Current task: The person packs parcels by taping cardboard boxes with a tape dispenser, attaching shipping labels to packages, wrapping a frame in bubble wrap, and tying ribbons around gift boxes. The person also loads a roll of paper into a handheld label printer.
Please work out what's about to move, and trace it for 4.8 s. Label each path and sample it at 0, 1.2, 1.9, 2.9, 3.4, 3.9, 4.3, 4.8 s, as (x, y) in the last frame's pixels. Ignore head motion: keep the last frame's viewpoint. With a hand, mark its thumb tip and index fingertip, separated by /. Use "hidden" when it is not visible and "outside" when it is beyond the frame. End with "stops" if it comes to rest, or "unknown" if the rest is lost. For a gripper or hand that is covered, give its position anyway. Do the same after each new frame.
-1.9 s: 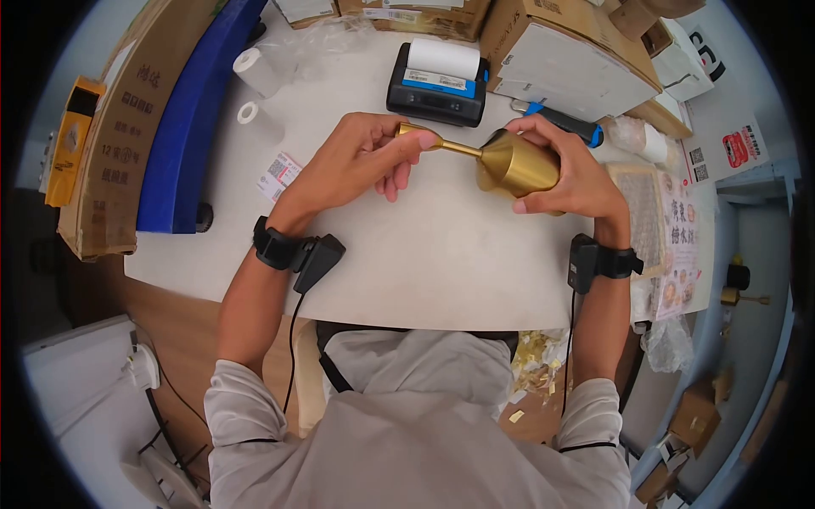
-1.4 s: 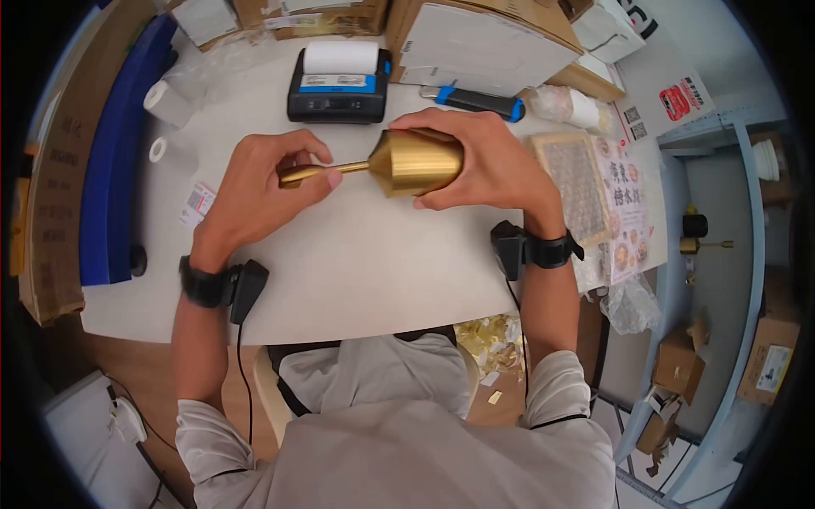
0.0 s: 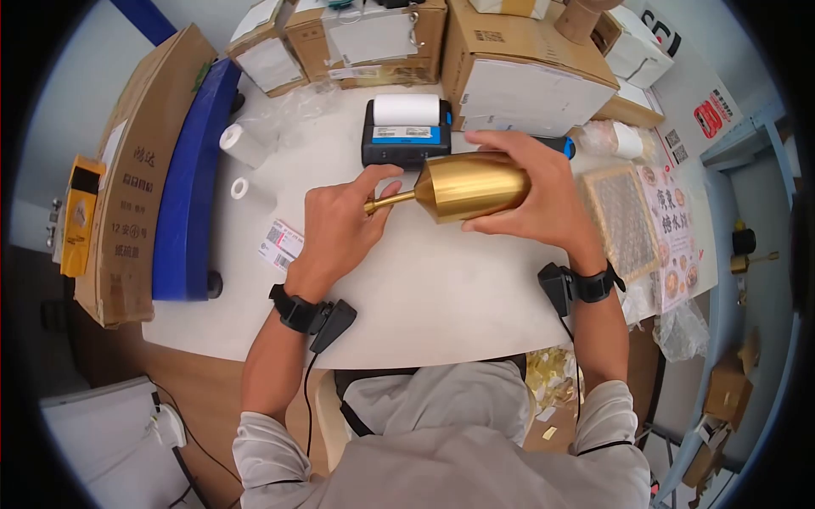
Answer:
brass candle holder: (458, 188) (486, 177) (490, 156) (485, 146) (448, 176) (457, 180) (468, 166) (466, 167)
left hand: (393, 190)/(396, 171) (417, 220)/(427, 189) (417, 216)/(423, 185) (405, 193)/(402, 155) (364, 159)/(361, 138) (391, 177)/(378, 136) (322, 154)/(358, 144) (300, 143)/(346, 139)
right hand: (473, 225)/(466, 142) (464, 233)/(495, 118) (469, 206)/(560, 122) (531, 124)/(514, 112) (475, 220)/(476, 152) (470, 222)/(470, 154) (474, 211)/(476, 148) (475, 212)/(475, 148)

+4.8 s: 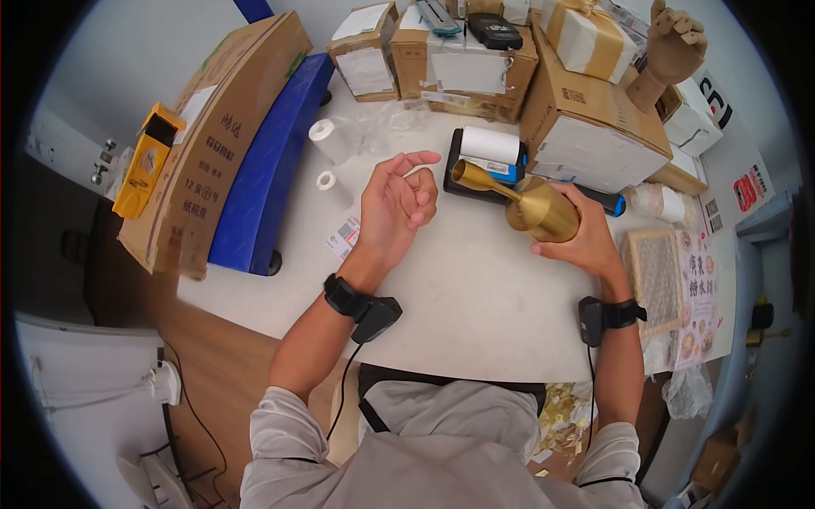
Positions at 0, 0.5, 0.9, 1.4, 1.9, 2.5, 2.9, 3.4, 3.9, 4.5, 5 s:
left hand: (397, 155)/(438, 161) (396, 153)/(443, 164) (372, 144)/(450, 159) (404, 151)/(450, 165) (435, 167)/(451, 168) (430, 162)/(447, 176) (438, 169)/(448, 176) (448, 182)/(449, 176) (467, 218)/(448, 203) (467, 255)/(461, 236) (464, 259)/(449, 242)

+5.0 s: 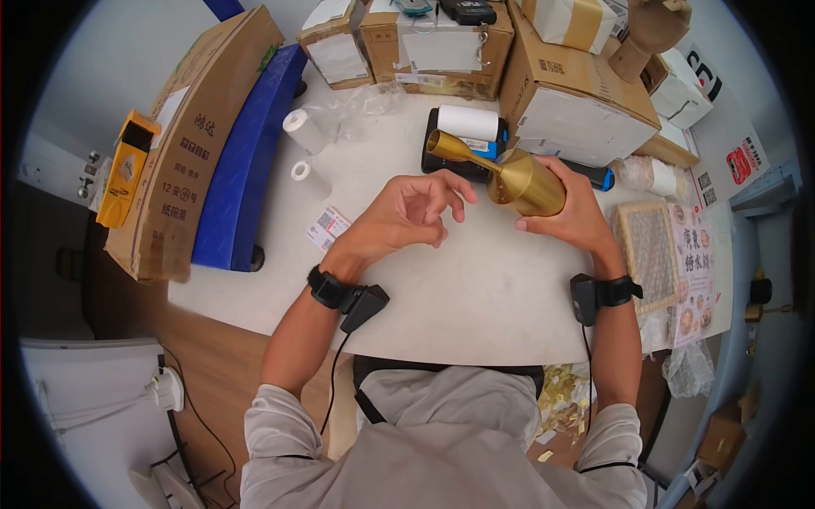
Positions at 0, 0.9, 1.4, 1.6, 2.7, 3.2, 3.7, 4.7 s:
brass candle holder: (517, 179) (517, 179) (517, 180) (517, 180) (502, 202) stops
left hand: (445, 241)/(428, 223) (455, 250)/(433, 242) (457, 237)/(426, 229) (460, 238)/(424, 229) (443, 174)/(443, 191) (443, 179)/(447, 195) (439, 173)/(451, 188) (440, 175)/(445, 187)
right hand: (516, 226)/(526, 167) (517, 226)/(526, 166) (517, 226)/(526, 167) (517, 226)/(526, 167) (512, 242)/(513, 176) stops

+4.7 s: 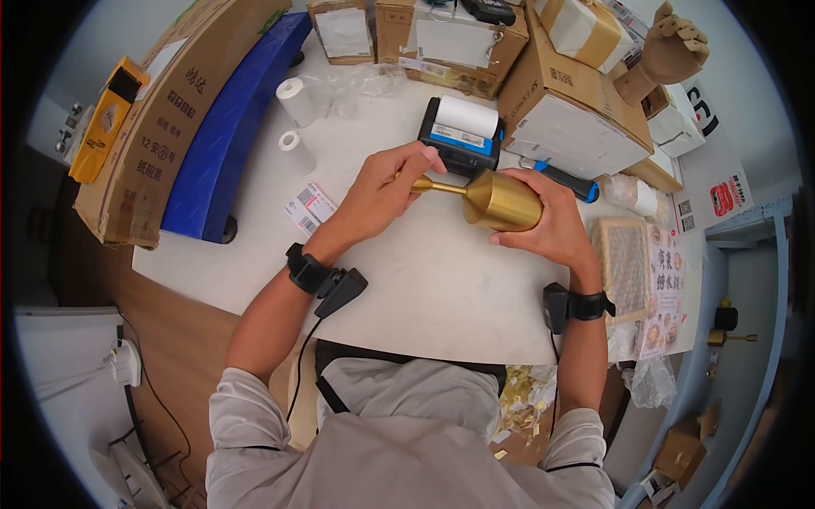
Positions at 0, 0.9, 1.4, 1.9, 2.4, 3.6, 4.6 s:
brass candle holder: (492, 200) (492, 199) (493, 200) (510, 176) (311, 4) (322, 46) (322, 46)
teal and silver spring scale: outside outside outside outside outside outside (457, 216)
left hand: (436, 164)/(438, 177) (438, 174)/(437, 179) (440, 174)/(439, 177) (383, 118)/(431, 156) (444, 185)/(448, 196) (452, 192)/(448, 197) (449, 178)/(470, 201)
right hand: (494, 240)/(503, 176) (496, 241)/(505, 177) (496, 241)/(504, 177) (499, 231)/(515, 166) (290, 36)/outside (346, 25)/(381, 5) (497, 235)/(492, 193)

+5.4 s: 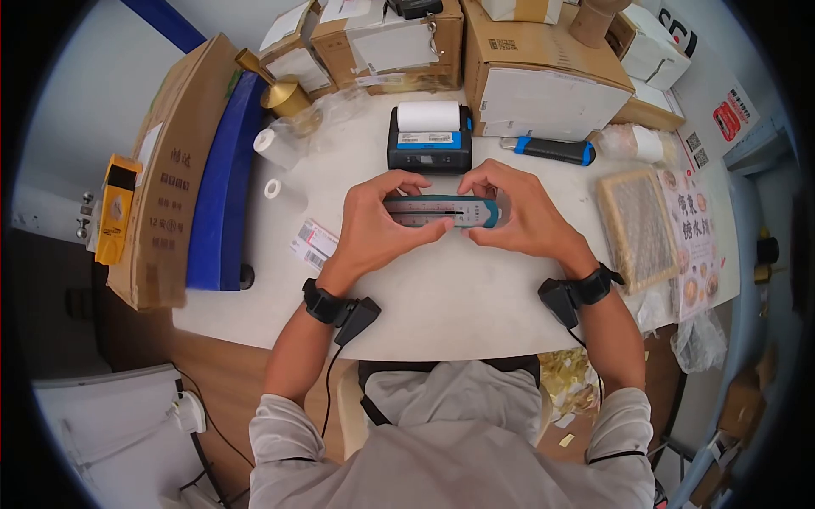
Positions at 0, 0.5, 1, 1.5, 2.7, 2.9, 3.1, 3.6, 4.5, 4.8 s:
teal and silver spring scale: (441, 211) (443, 216) (453, 210) (462, 206) (467, 201) (469, 201) (472, 201) (478, 205) (482, 198) (482, 199)
left hand: (443, 224)/(425, 190) (442, 224)/(421, 191) (445, 234)/(433, 195) (437, 228)/(438, 191) (400, 178)/(395, 210) (400, 191)/(391, 212) (403, 192)/(390, 212) (410, 192)/(413, 220) (414, 193)/(421, 214) (419, 202)/(425, 218)
right hand: (473, 231)/(466, 193) (469, 237)/(459, 200) (475, 223)/(476, 205) (488, 210)/(480, 202) (488, 206)/(487, 207) (490, 206)/(488, 206) (491, 206)/(491, 205) (491, 208)/(480, 205) (494, 204)/(493, 196) (491, 203)/(494, 196)

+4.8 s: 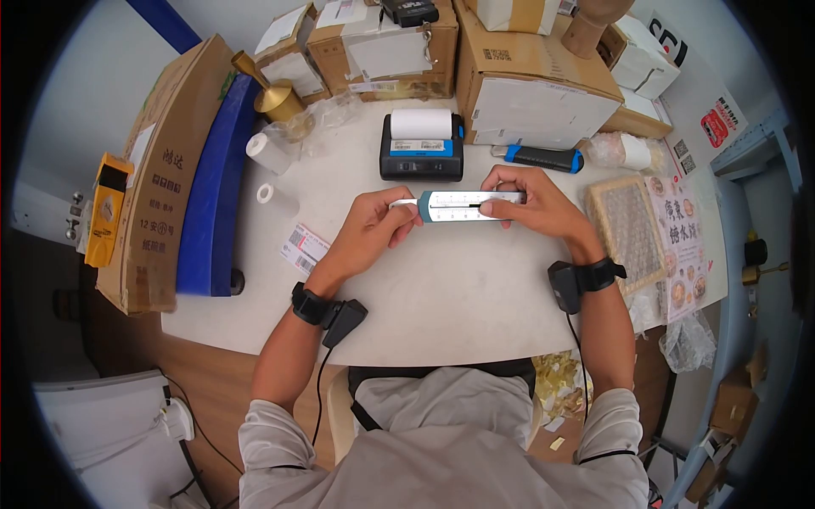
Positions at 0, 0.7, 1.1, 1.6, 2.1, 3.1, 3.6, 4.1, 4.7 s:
left hand: (411, 209)/(416, 225) (409, 200)/(415, 221) (414, 203)/(418, 223) (407, 189)/(410, 213) (429, 232)/(422, 197) (419, 212)/(412, 187) (426, 227)/(422, 192) stops
right hand: (481, 210)/(484, 203) (485, 224)/(484, 188) (486, 223)/(484, 189) (478, 231)/(476, 198) (482, 206)/(470, 192) (500, 191)/(475, 179) (504, 189)/(475, 190) (501, 180)/(480, 177) (496, 178)/(482, 181)

